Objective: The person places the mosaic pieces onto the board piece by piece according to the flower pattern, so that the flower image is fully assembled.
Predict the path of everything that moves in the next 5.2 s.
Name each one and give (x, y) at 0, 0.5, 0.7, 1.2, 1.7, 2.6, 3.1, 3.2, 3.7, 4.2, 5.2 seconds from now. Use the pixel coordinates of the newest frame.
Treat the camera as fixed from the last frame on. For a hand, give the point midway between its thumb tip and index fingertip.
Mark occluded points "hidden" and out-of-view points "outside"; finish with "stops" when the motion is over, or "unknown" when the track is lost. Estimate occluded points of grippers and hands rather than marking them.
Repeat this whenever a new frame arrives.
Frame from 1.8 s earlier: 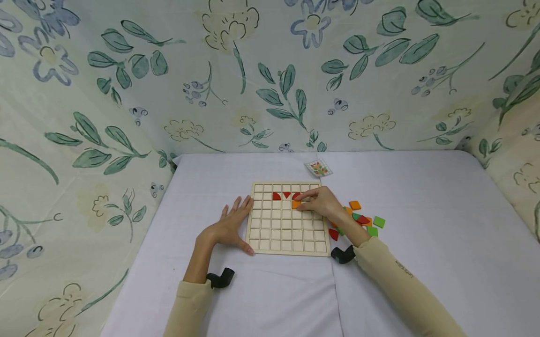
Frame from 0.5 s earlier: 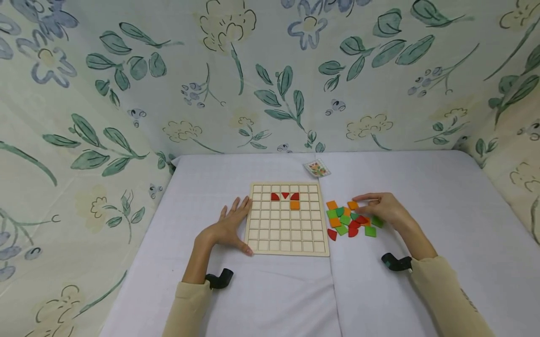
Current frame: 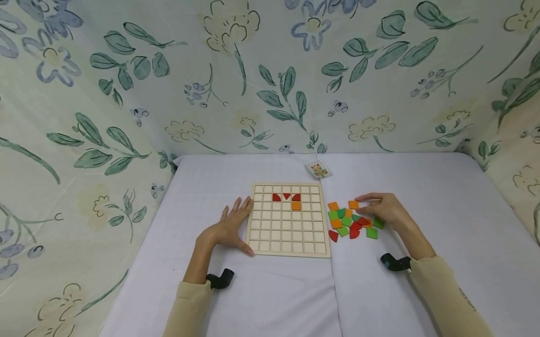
orange square tile: (354, 205) (353, 204) (352, 203) (347, 199) (306, 200) (290, 205) stops
right hand: (363, 206) (362, 205) (360, 205) (355, 200) (311, 201) (294, 206) (293, 206) (293, 206) (291, 206) (310, 199) (341, 204)

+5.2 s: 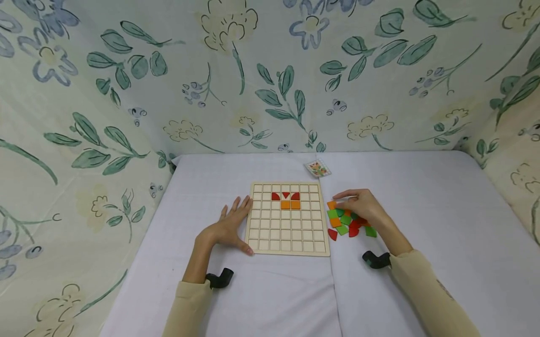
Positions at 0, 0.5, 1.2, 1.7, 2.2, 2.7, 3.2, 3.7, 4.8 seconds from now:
orange square tile: (332, 204) (332, 202) (331, 199) (331, 198) (328, 195) (299, 200) (281, 203) (278, 204) (275, 204)
right hand: (340, 203) (339, 199) (338, 199) (337, 200) (334, 196) (304, 201) (285, 206) stops

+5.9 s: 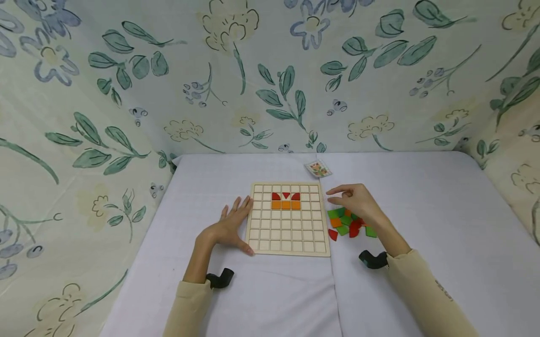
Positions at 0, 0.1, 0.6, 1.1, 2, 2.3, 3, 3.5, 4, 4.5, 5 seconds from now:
right hand: (333, 197) (341, 200) (346, 215) (344, 223) (342, 223) (342, 222) (339, 221) stops

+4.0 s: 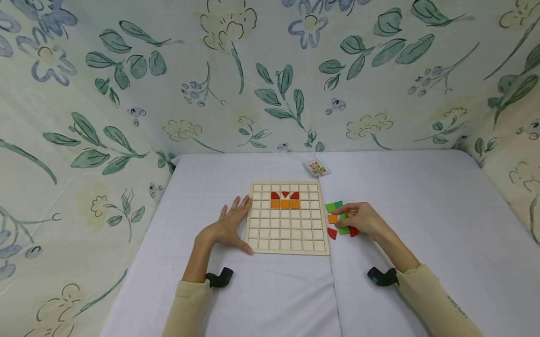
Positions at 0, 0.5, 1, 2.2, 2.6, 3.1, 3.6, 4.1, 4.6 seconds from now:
orange square tile: (333, 219) (331, 217) (333, 216) (313, 211) (291, 213) (289, 213) stops
right hand: (339, 220) (336, 218) (337, 217) (317, 212) (296, 214) (293, 215) (293, 214) (290, 215) (304, 207)

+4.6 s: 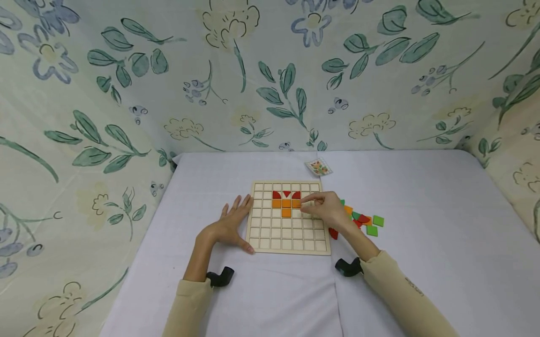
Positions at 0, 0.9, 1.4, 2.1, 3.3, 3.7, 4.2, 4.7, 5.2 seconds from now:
right hand: (306, 207) (352, 204) (346, 203) (348, 201) (346, 197) stops

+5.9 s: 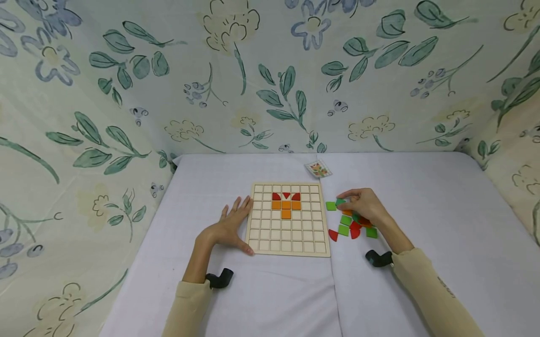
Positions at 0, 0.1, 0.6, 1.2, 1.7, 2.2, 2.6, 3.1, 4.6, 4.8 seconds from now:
teal quarter-circle tile: (340, 201) (340, 201) (310, 208) (299, 214) stops
right hand: (344, 203) (342, 202) (312, 210) (301, 216) (302, 215) (299, 215) (313, 208) (347, 207) (365, 217) (365, 218)

